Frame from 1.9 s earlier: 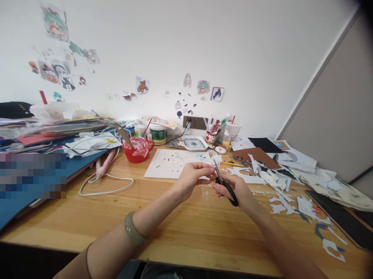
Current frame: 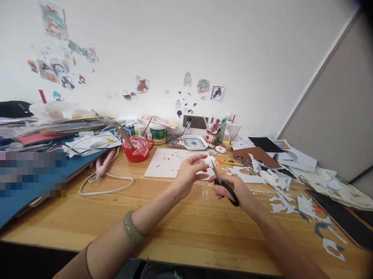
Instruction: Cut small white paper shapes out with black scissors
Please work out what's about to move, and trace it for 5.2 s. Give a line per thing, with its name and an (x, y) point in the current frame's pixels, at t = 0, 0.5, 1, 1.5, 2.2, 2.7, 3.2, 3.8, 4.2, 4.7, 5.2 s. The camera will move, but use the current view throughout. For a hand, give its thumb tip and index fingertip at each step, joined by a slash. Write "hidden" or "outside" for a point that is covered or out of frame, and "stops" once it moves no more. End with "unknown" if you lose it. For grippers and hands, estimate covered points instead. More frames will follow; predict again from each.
small white paper cutout: (210, 161) (209, 163) (210, 166) (210, 166) (211, 166) (210, 167) (212, 169) stops
left hand: (210, 165)/(208, 158) (206, 161)/(202, 165) (213, 170)/(208, 167) (213, 169)/(210, 170) (214, 169)/(212, 172) (214, 167)/(211, 171) (213, 167)/(209, 170) stops
right hand: (212, 186)/(210, 183) (213, 184)/(210, 183) (212, 184)/(210, 182) (213, 184)/(210, 184) (213, 184)/(217, 191) (213, 183)/(212, 183) (215, 184)/(217, 191) (215, 184)/(212, 185) (215, 185)/(214, 188) (214, 184)/(217, 191) (214, 184)/(212, 183)

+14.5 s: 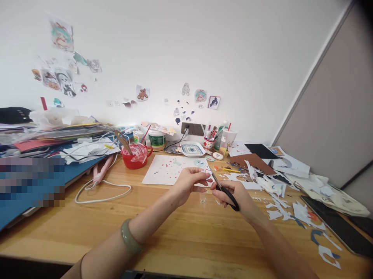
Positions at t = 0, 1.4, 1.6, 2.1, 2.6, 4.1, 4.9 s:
small white paper cutout: (209, 179) (209, 180) (210, 180) (208, 179) (209, 178) (206, 174) (204, 172)

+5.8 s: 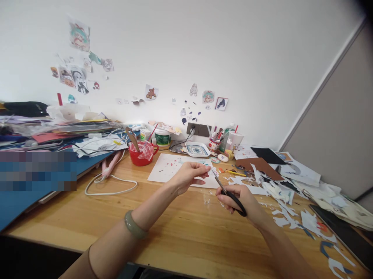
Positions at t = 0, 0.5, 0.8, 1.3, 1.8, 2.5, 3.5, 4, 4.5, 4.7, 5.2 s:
black-handled scissors: (227, 194) (228, 192) (228, 192) (227, 192) (227, 193) (228, 194) (231, 195) (240, 182) stops
small white paper cutout: (210, 169) (213, 172) (212, 172) (211, 172) (211, 172) (211, 171) (208, 167) (220, 181) (218, 182) (220, 179) (221, 182)
left hand: (211, 168)/(209, 173) (211, 172)/(208, 172) (211, 171)/(207, 171) (211, 174)/(206, 172) (211, 175)/(206, 173) (210, 173)/(207, 173) (206, 166)/(204, 168) (218, 182)/(214, 182) (226, 191)/(220, 185) (224, 186)/(220, 186) (223, 190)/(219, 191)
right hand: (218, 195)/(218, 199) (218, 192)/(216, 193) (219, 192)/(216, 194) (218, 194)/(216, 196) (217, 194)/(216, 197) (218, 195)/(218, 199) (222, 196)/(219, 196) (226, 183)/(230, 175) stops

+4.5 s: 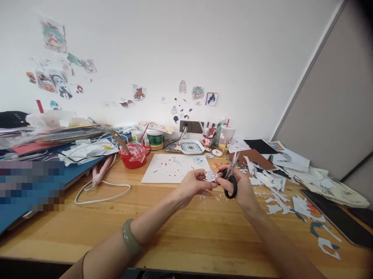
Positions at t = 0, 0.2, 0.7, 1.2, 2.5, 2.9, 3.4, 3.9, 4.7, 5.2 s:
black-handled scissors: (230, 176) (229, 176) (231, 176) (231, 176) (222, 188) stops
small white paper cutout: (210, 177) (212, 174) (213, 177) (216, 175) (205, 162) stops
left hand: (217, 185)/(212, 180) (216, 180)/(212, 180) (215, 184)/(212, 186) (213, 180)/(213, 181) (202, 166)/(202, 168) (201, 165)/(201, 168) (201, 166)/(201, 168) stops
right hand: (218, 177)/(220, 170) (217, 177)/(219, 170) (219, 177)/(220, 170) (219, 178)/(221, 171) (213, 192)/(212, 194) (212, 193)/(211, 195) stops

